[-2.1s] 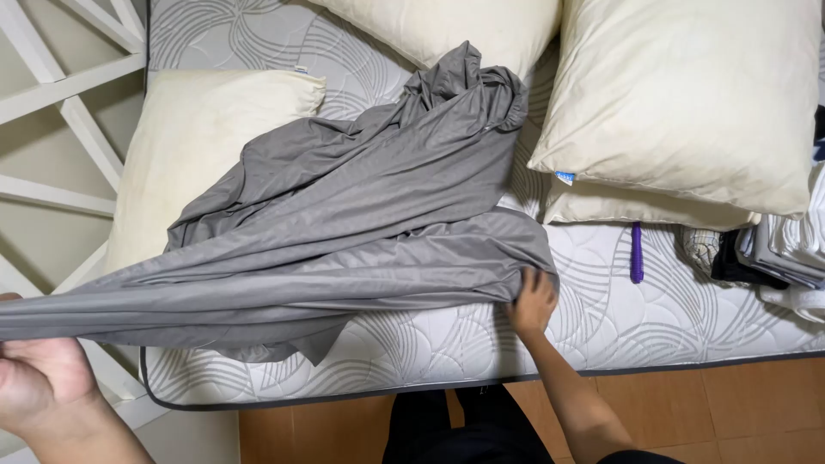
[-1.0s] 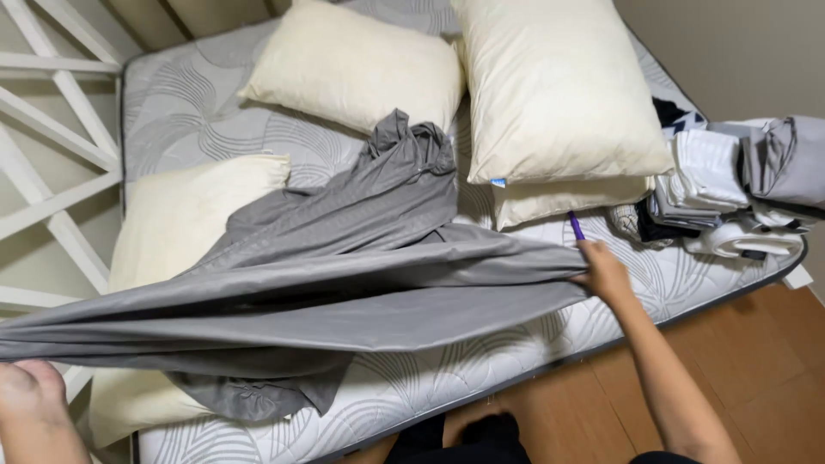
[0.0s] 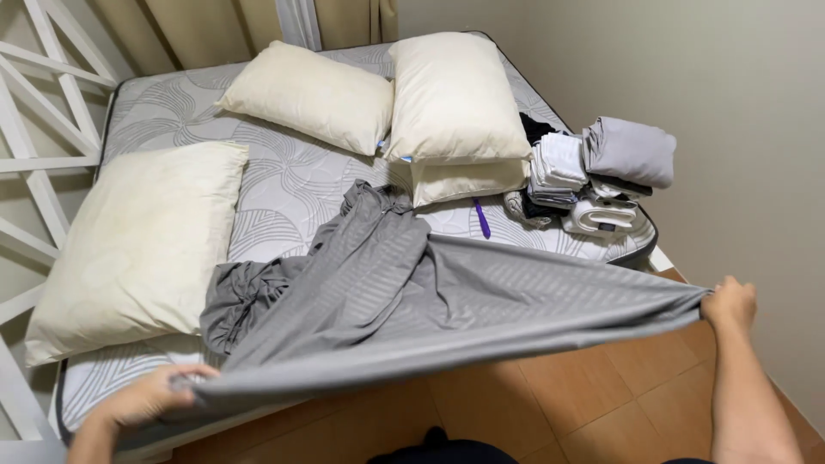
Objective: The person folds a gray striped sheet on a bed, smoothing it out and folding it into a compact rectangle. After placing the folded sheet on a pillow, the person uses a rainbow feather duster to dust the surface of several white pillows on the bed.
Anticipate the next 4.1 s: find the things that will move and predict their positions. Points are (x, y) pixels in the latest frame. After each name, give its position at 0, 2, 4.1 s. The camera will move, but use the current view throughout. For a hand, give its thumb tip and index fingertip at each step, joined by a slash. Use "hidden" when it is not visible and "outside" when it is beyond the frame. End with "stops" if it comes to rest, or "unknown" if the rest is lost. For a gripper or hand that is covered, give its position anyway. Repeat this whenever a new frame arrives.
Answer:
gray striped sheet: (412, 309) outside outside
left hand: (194, 387)/(214, 373) outside outside
right hand: (713, 292)/(719, 290) outside outside

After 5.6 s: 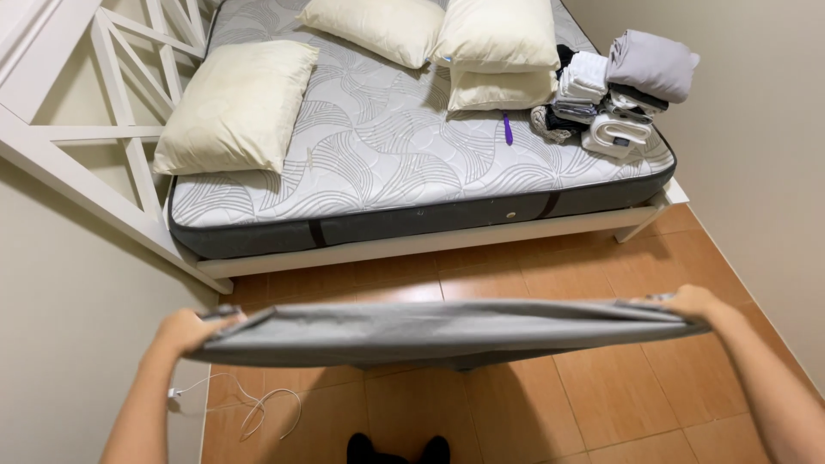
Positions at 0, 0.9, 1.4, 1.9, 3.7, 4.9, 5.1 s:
gray striped sheet: (432, 331) (402, 298) (364, 192) (375, 108) (378, 161) (364, 90) (363, 81)
left hand: (236, 324)/(200, 340) (117, 262)/(136, 256) (36, 116)/(78, 112) outside (125, 204)/(140, 213) (214, 65)/(220, 72) (227, 54)/(233, 63)
right hand: (650, 304)/(680, 312) (703, 163)/(681, 163) (754, 69)/(728, 58) outside (677, 175)/(674, 192) (526, 20)/(535, 33) (516, 10)/(524, 21)

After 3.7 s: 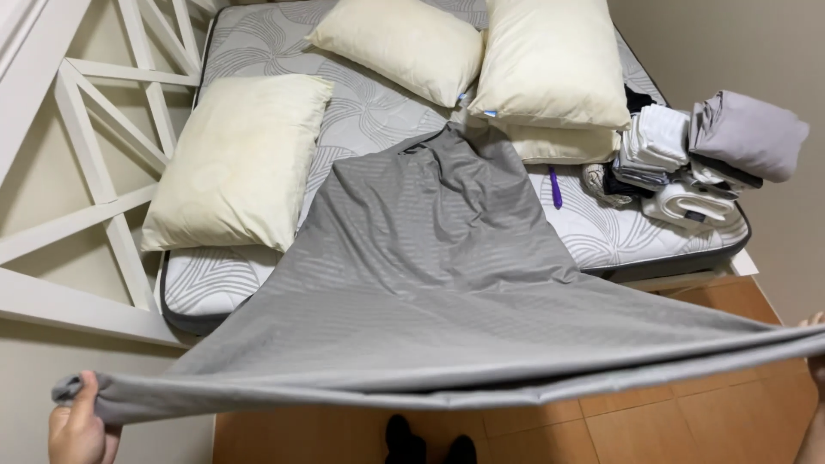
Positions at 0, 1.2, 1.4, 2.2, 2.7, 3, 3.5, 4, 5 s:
gray striped sheet: (432, 284) (395, 143) (391, 125) (405, 127) (405, 162) (406, 177) (408, 183) (394, 197) (379, 182)
left hand: (84, 375)/(107, 377) (201, 106)/(209, 113) (217, 86)/(225, 96) (271, 109)/(266, 113) (350, 192)/(343, 180) (331, 237)/(312, 234) (321, 241)/(312, 261) (254, 256)/(254, 281) (400, 185)/(389, 167)
right hand: (824, 316)/(817, 336) (603, 63)/(611, 78) (585, 44)/(593, 56) (526, 70)/(540, 64) (520, 69)/(538, 58) (497, 127)/(514, 115) (532, 228)/(523, 239) (524, 230)/(516, 234) (394, 180)/(393, 167)

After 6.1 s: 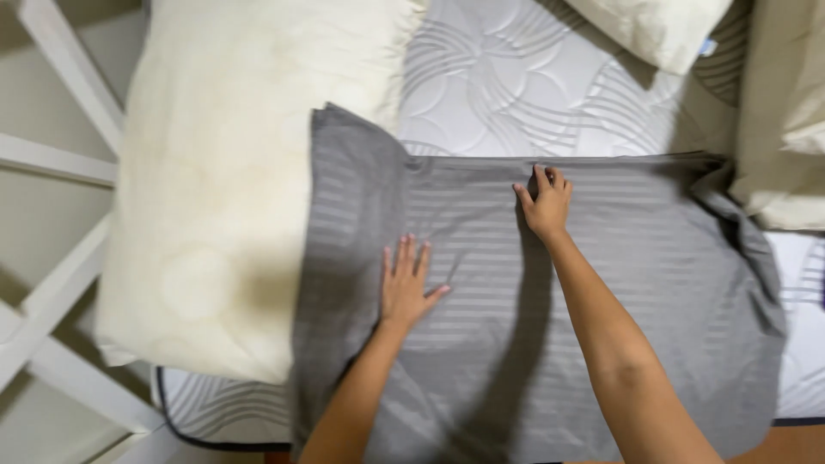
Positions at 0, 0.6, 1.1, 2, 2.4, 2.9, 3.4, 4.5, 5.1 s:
gray striped sheet: (522, 303) (522, 303) (492, 256) (483, 279) (506, 351) (544, 390) (556, 439) outside (642, 247)
left hand: (449, 287)/(425, 241) (427, 306)/(418, 266) (414, 340)/(397, 302) (353, 366)/(361, 363) (335, 396)/(273, 400) (349, 413)/(314, 374) (263, 416)/(262, 406) (365, 136)/(361, 116) (527, 69)/(535, 15)
right hand: (519, 181)/(538, 162) (527, 310)/(537, 291) (635, 365)/(623, 370) (647, 393)/(646, 380) (679, 432)/(747, 438) outside/(789, 445) outside outside outside

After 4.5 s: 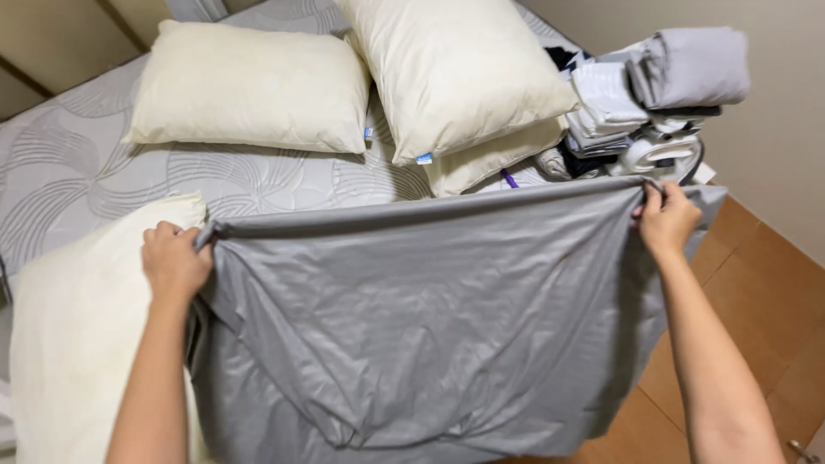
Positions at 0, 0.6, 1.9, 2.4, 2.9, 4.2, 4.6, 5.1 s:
gray striped sheet: (432, 322) (408, 239) (406, 273) (445, 263) (463, 252) (500, 230) (489, 225) (404, 247)
left hand: (207, 245)/(200, 238) (301, 170)/(285, 145) (534, 247)/(506, 226) (651, 301)/(621, 269) (622, 275)/(618, 259) (614, 278)/(608, 268) (534, 324)/(538, 302) (353, 345)/(364, 331)
right hand: (650, 182)/(645, 188) (547, 148)/(564, 137) (569, 260)/(587, 262) (600, 273)/(587, 272) (597, 223)/(592, 225) (647, 149)/(645, 143) (589, 123)/(586, 114) (370, 145)/(369, 135)

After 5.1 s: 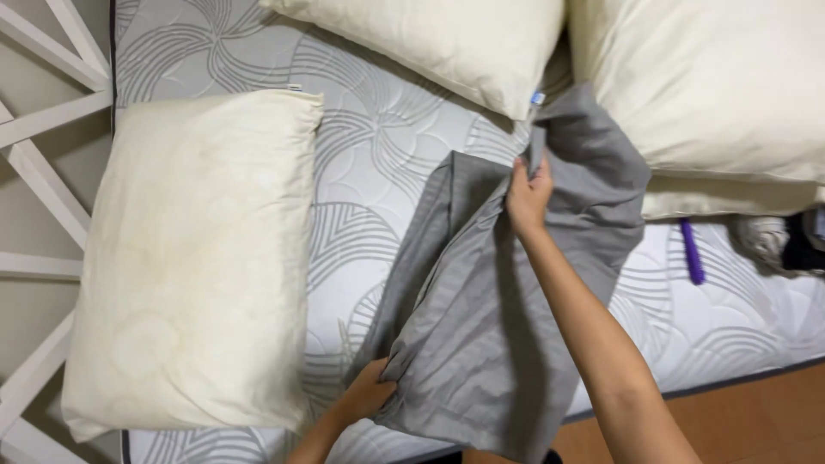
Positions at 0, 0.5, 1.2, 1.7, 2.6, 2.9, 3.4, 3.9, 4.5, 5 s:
gray striped sheet: (496, 290) (488, 280) (479, 264) (478, 268) (422, 288) (424, 292) (424, 292) (429, 279) (433, 289) (431, 289)
left hand: (392, 385)/(409, 370) (357, 369)/(369, 353) (349, 331)/(349, 340) (333, 341)/(330, 338) (311, 305)/(295, 281) (399, 331)/(399, 291) (534, 326)/(518, 275) (540, 346)/(528, 288) (543, 348)/(513, 306) (545, 348)/(525, 306)
right hand: (521, 157)/(525, 143) (435, 194)/(439, 180) (501, 330)/(527, 306) (554, 370)/(558, 376) (417, 428)/(411, 439) (456, 427)/(477, 437) (610, 288)/(605, 284) (565, 293)/(560, 296) (561, 290)/(548, 296) (542, 327)/(563, 313)

